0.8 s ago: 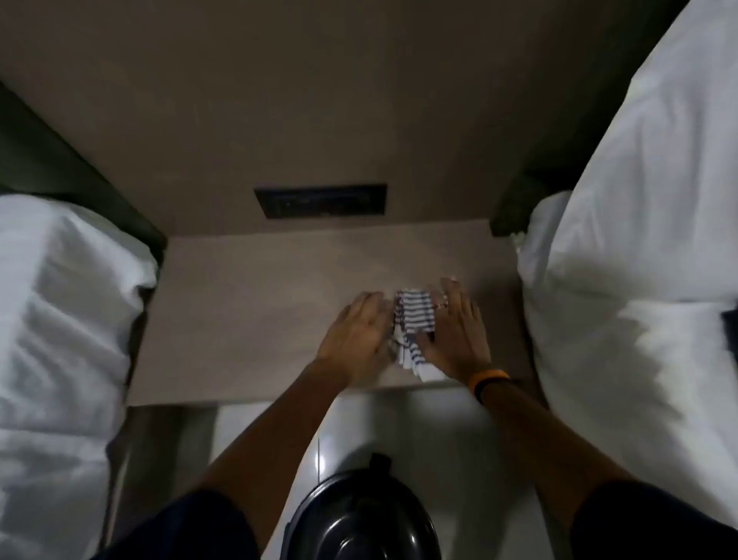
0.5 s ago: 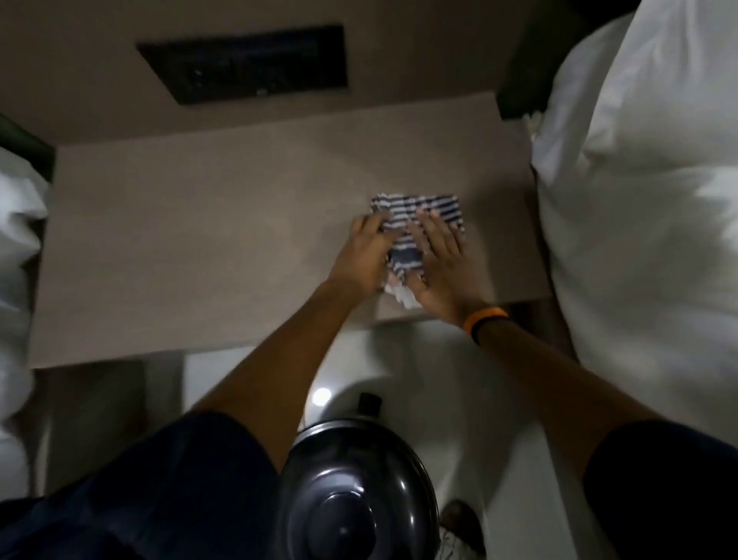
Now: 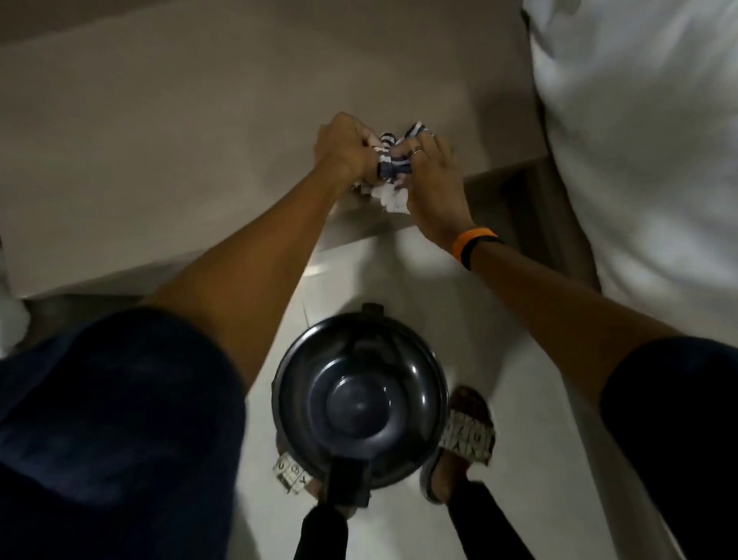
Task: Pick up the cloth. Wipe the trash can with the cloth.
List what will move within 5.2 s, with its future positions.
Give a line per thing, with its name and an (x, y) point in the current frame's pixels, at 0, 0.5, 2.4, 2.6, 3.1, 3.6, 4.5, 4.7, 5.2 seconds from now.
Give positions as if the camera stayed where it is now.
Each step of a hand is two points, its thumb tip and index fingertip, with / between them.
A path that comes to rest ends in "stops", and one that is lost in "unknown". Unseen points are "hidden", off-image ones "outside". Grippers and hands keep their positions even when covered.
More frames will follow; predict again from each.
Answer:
striped black and white cloth: (393, 167) (454, 391) (401, 390) (364, 393) (374, 384) (375, 379) (364, 394) (374, 376) (451, 386)
dark pedal trash can with black lid: (360, 402) (360, 404) (336, 395) (313, 406) (302, 412) (314, 426) (316, 452) (335, 428) (407, 432)
left hand: (371, 167)/(382, 156) (410, 487)/(410, 406) (331, 482)/(298, 397) (325, 515)/(270, 439) (304, 438)/(253, 379) (326, 458)/(284, 429) (328, 438)/(280, 380) (337, 401)/(305, 348) (411, 467)/(377, 435)
right hand: (399, 176)/(397, 162) (470, 403)/(469, 384) (377, 398)/(395, 375) (341, 418)/(368, 380) (357, 392)/(370, 359) (370, 383)/(369, 355) (370, 401)/(367, 376) (370, 375)/(372, 350) (458, 394)/(454, 371)

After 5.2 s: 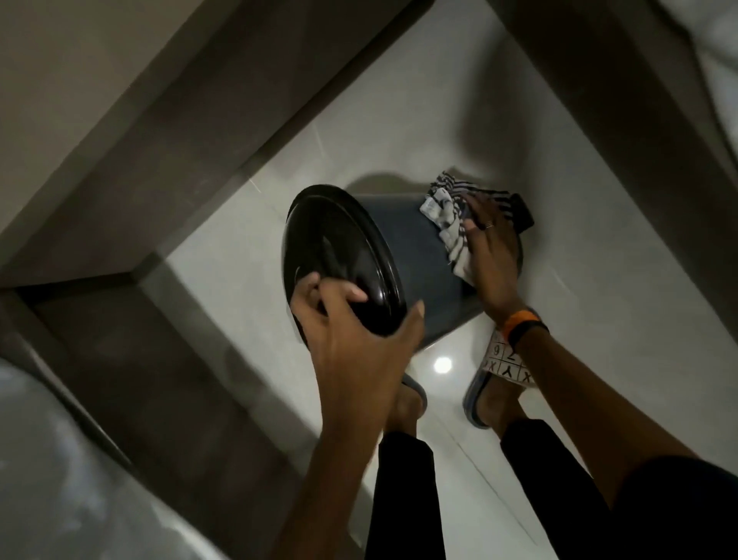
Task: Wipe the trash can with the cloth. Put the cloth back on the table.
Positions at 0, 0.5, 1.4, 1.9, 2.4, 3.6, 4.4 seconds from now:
striped black and white cloth: (459, 219) (406, 190) (459, 266) (383, 257) (467, 250) (437, 261) (479, 193)
dark pedal trash can with black lid: (392, 266) (374, 235) (380, 311) (389, 275) (389, 279) (392, 332) (401, 324)
left hand: (417, 308)/(361, 287) (346, 206)/(319, 158) (432, 360)/(378, 272) (341, 253)/(312, 207) (427, 279)/(362, 205) (455, 385)/(440, 321) (520, 330)/(452, 275)
right hand: (467, 220)/(459, 203) (408, 197)/(399, 171) (465, 262)/(457, 248) (394, 274)/(385, 230) (475, 247)/(462, 233) (447, 262)/(438, 251) (488, 177)/(472, 177)

